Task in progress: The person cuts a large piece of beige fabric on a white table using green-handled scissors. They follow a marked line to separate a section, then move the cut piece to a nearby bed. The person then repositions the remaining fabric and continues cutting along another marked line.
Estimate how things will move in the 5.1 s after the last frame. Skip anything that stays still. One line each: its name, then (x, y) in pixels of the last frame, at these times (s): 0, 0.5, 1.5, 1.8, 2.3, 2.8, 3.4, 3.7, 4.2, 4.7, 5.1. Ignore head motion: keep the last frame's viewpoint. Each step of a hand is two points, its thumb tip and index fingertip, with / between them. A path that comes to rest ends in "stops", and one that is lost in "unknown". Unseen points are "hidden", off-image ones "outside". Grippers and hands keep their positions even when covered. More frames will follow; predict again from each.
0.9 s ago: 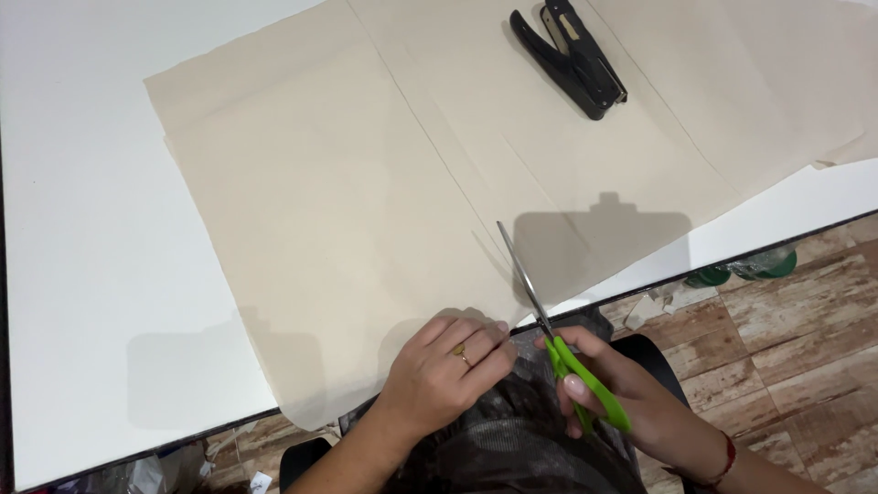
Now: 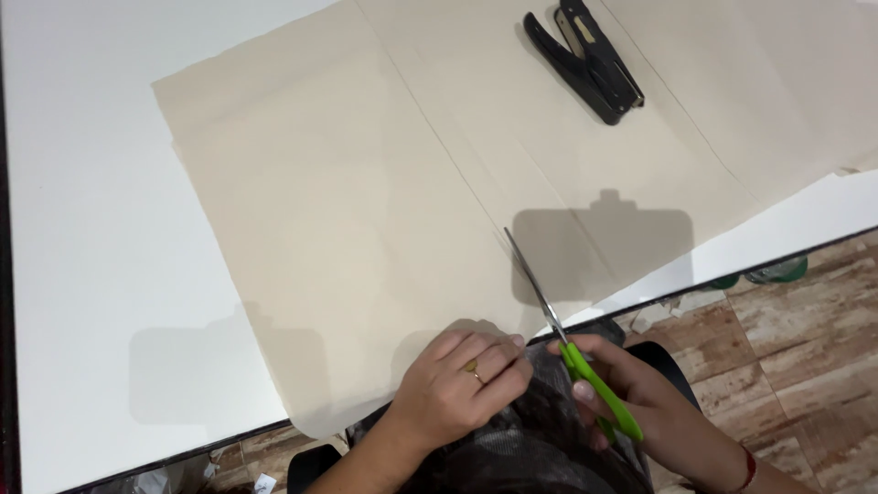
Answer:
green-handled scissors: (565, 342) (553, 314) (536, 282) (535, 282) (518, 249) (513, 243) (491, 206) (490, 203) (488, 206) (474, 172) (474, 176)
left hand: (522, 343)/(519, 363) (524, 348)/(516, 369) (522, 354)/(515, 371) (521, 355)/(516, 372) (524, 358)/(516, 371) (523, 357)/(516, 373) (524, 363)/(519, 373) stops
right hand: (573, 381)/(547, 350) (560, 351)/(542, 331) (539, 322)/(523, 296) (538, 326)/(521, 298) (520, 289)/(512, 286) (513, 279)/(507, 280) (493, 236)/(496, 246) (489, 236)/(505, 248) (486, 236)/(489, 242) (469, 200)/(484, 223) (473, 207)/(478, 221)

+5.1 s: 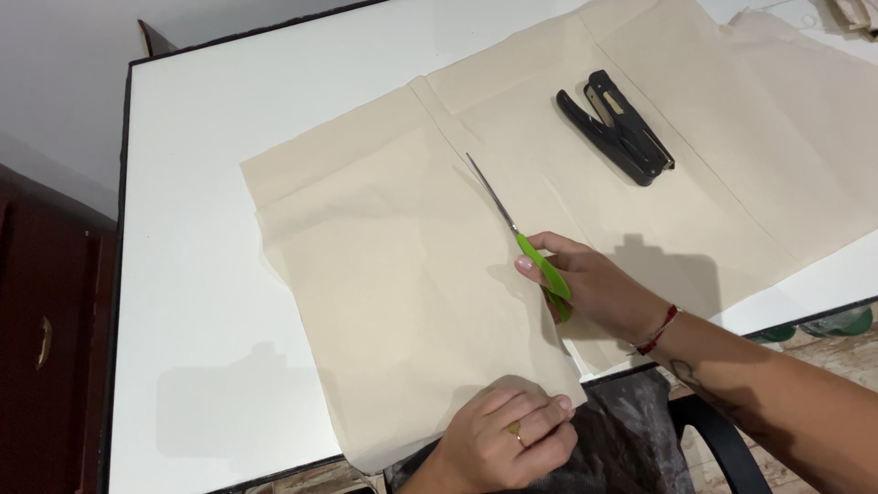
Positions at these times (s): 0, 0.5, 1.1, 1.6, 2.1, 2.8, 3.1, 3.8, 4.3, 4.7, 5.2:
green-handled scissors: (517, 233) (510, 219) (505, 216) (490, 193) (489, 196) (467, 159) (466, 155) (467, 156) (455, 128) (463, 131) (439, 110)
left hand: (572, 414)/(563, 429) (575, 418)/(561, 437) (572, 411)/(562, 434) (572, 417)/(563, 434) (572, 420)/(561, 435) (565, 434)/(568, 436) (524, 383)/(517, 354) (369, 206)/(332, 172) stops
right hand: (517, 262)/(520, 274) (507, 242)/(514, 260) (503, 237)/(501, 246) (485, 204)/(491, 227) (483, 218)/(483, 225) (462, 169)/(471, 192) (461, 169)/(464, 185) (462, 171)/(467, 180) (456, 135)/(467, 152) (464, 140)/(469, 151) (436, 117)/(447, 133)

